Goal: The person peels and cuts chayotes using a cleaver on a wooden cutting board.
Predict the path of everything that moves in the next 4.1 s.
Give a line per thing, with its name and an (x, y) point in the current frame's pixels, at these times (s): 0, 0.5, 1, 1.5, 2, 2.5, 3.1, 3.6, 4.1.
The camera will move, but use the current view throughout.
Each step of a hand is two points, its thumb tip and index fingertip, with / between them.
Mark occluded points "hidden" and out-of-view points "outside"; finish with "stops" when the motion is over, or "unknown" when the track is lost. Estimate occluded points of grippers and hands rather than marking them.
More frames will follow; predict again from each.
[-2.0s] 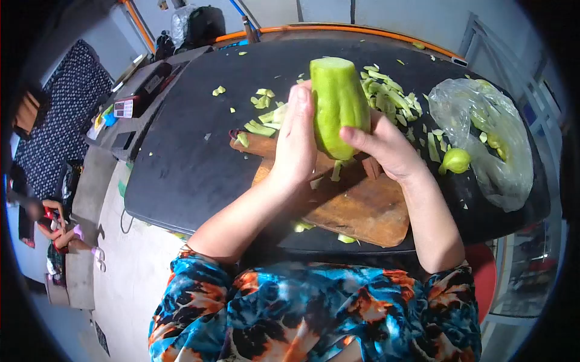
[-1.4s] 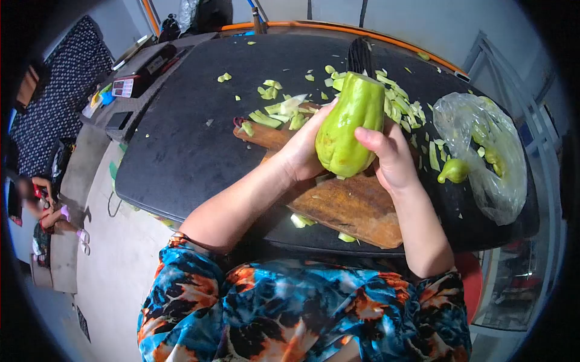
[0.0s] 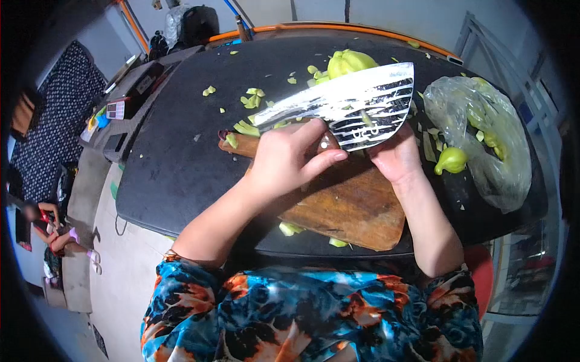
large green chayote: (353, 65) (360, 92) (375, 143) (364, 93) (348, 129) (366, 104) (374, 161) (324, 161) (369, 103)
cleaver with wooden handle: (355, 104) (365, 137) (341, 103) (357, 133) (286, 62) (372, 148) (358, 113) (274, 63) (373, 148)
left hand: (342, 158)/(318, 144) (346, 184)/(322, 164) (327, 146)/(306, 142) (349, 174)/(320, 156) (280, 93)/(280, 109) (355, 192)/(329, 175) (338, 158)/(306, 158) (271, 86)/(267, 104) (355, 194)/(326, 177)
right hand: (391, 109)/(372, 101) (375, 128)/(361, 117) (361, 133)/(358, 118) (373, 130)/(366, 119) (343, 153)/(337, 126) (386, 126)/(367, 127) (368, 145)/(354, 135) (330, 192)/(319, 151) (386, 127)/(368, 124)

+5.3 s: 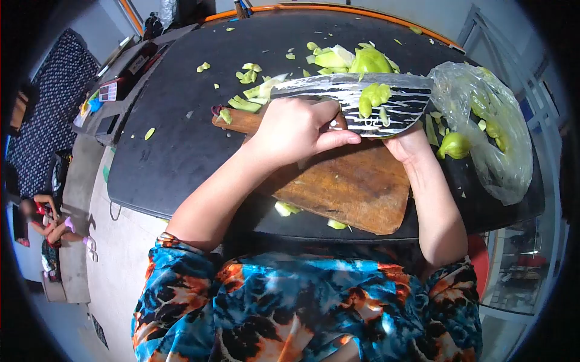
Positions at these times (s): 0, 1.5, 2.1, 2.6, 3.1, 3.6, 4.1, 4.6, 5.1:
large green chayote: (372, 63) (386, 139) (329, 139) (375, 74) (394, 114) (369, 74) (368, 76) (375, 76) (352, 116)
cleaver with wooden handle: (366, 102) (370, 96) (261, 27) (373, 117) (357, 80) (377, 112) (378, 106) (383, 116) (279, 31)
left hand: (352, 143)/(326, 126) (349, 139)/(317, 132) (264, 57)/(262, 64) (359, 161)/(331, 143) (337, 119)/(313, 120) (362, 154)/(340, 133) (363, 148)/(332, 138) (370, 161)/(342, 137) (284, 59)/(277, 69)
right hand: (387, 97)/(375, 89) (388, 109)/(369, 99) (338, 175)/(322, 133) (393, 110)/(381, 99) (384, 110)/(385, 85) (384, 111)/(382, 96) (371, 116)/(379, 93) (379, 135)/(379, 112) (345, 145)/(365, 97)

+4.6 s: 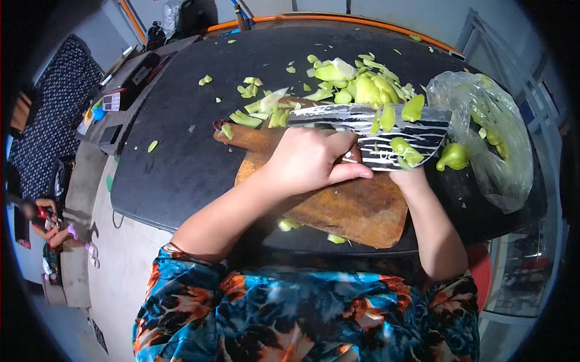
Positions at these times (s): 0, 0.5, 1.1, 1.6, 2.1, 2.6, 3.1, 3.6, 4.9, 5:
large green chayote: (374, 91) (350, 134) (366, 99) (380, 123) (377, 107) (371, 104) (369, 101) (365, 101) (364, 137) (362, 130)
cleaver with wooden handle: (381, 133) (279, 47) (376, 133) (328, 95) (390, 155) (387, 151) (380, 129) (369, 126) (332, 103) (320, 103)
left hand: (368, 179)/(341, 155) (283, 77)/(276, 86) (349, 161)/(328, 145) (333, 127)/(309, 122) (367, 202)/(335, 180) (373, 194)/(347, 170) (375, 173)/(349, 155) (377, 165)/(349, 150) (330, 103)/(316, 103) (321, 93)/(318, 109)
right hand: (378, 149)/(378, 127) (343, 163)/(363, 114) (356, 155)/(373, 113) (367, 148)/(399, 100) (377, 123)/(393, 95) (365, 128)/(386, 102) (367, 142)/(375, 126) (367, 139)/(373, 121) (362, 160)/(382, 115) (361, 149)/(379, 102)

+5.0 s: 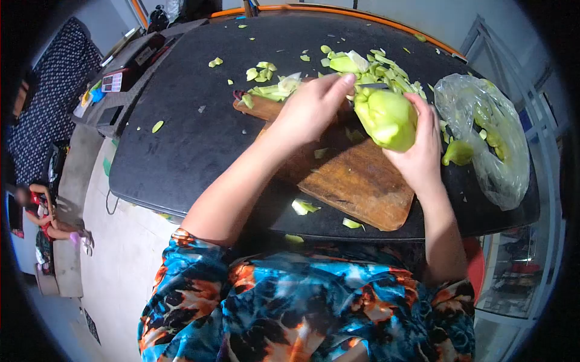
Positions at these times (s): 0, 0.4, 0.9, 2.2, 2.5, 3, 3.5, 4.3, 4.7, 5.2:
large green chayote: (386, 119) (307, 86) (299, 95) (310, 65) (380, 67) (368, 79) (398, 88) (396, 94) (390, 96) (391, 128)
cleaver with wooden handle: (367, 88) (367, 88) (352, 117) (381, 48) (377, 130) (351, 134) (338, 18) (396, 134) (395, 138) (379, 82)
left hand: (353, 80)/(344, 96) (279, 64)/(327, 76) (273, 73)/(315, 78) (283, 43)/(316, 46) (350, 37)/(362, 51) (346, 95)/(349, 93) (325, 87)/(311, 46) (371, 175)/(364, 156) (377, 177)/(366, 158) (359, 138)/(346, 125)
right hand: (382, 137)/(405, 94) (363, 99)/(371, 70) (363, 101)/(367, 104) (386, 66)/(386, 69) (401, 60)/(366, 56) (383, 79)/(358, 76) (427, 84)/(390, 76) (420, 91)/(384, 89) (411, 91)/(381, 87) (413, 101)/(387, 96)

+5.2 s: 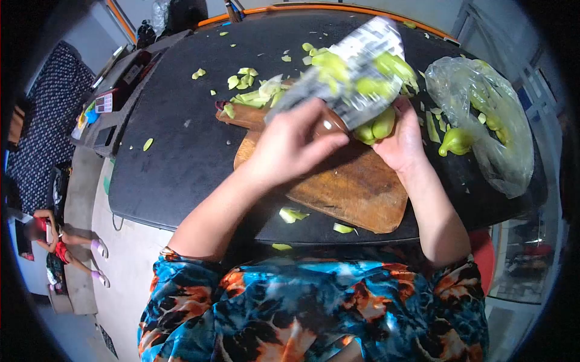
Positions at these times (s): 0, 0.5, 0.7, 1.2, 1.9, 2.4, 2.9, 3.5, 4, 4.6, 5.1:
large green chayote: (377, 123) (366, 86) (363, 84) (366, 67) (358, 113) (374, 81) (354, 117) (371, 83) (366, 87) (359, 91) (378, 130)
cleaver with wooden handle: (348, 76) (377, 134) (378, 131) (368, 94) (303, 45) (381, 126) (279, 38) (380, 125) (378, 131) (375, 136) (360, 89)
left hand: (338, 139)/(323, 127) (366, 182)/(346, 159) (368, 180)/(347, 158) (353, 150)/(326, 136) (313, 96)/(297, 99) (367, 181)/(340, 156) (293, 75)/(281, 83) (367, 178)/(337, 154) (365, 184)/(337, 161) (359, 185)/(332, 159) (351, 135)/(329, 120)
right hand: (398, 92)/(370, 89) (393, 89)/(361, 85) (394, 90)/(362, 83) (404, 92)/(375, 87) (388, 101)/(356, 101) (405, 94)/(378, 90) (385, 105)/(348, 108) (396, 102)/(373, 96) (394, 104)/(367, 100) (394, 109)/(362, 105) (398, 101)/(364, 103)

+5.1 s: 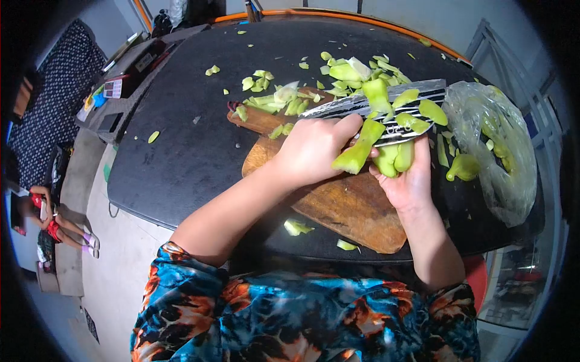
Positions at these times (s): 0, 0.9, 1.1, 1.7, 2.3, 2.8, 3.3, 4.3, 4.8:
large green chayote: (393, 152) (391, 122) (392, 121) (388, 119) (379, 101) (396, 123) (393, 119) (378, 153) (390, 114)
cleaver with wooden handle: (385, 110) (293, 59) (293, 68) (401, 171) (386, 129) (401, 177) (400, 171) (350, 87) (400, 166)
left hand: (367, 154)/(347, 137) (256, 43)/(284, 60) (255, 53)/(278, 67) (381, 220)/(363, 192) (372, 182)/(354, 162) (374, 225)/(360, 199) (377, 221)/(362, 195) (340, 133)/(319, 127) (377, 213)/(354, 187)
right hand: (417, 125)/(383, 123) (419, 117)/(384, 112) (422, 115)/(383, 110) (418, 116)/(379, 110) (417, 134)/(387, 126) (425, 124)/(387, 116) (424, 125)/(388, 114) (412, 138)/(374, 136) (427, 129)/(393, 120)

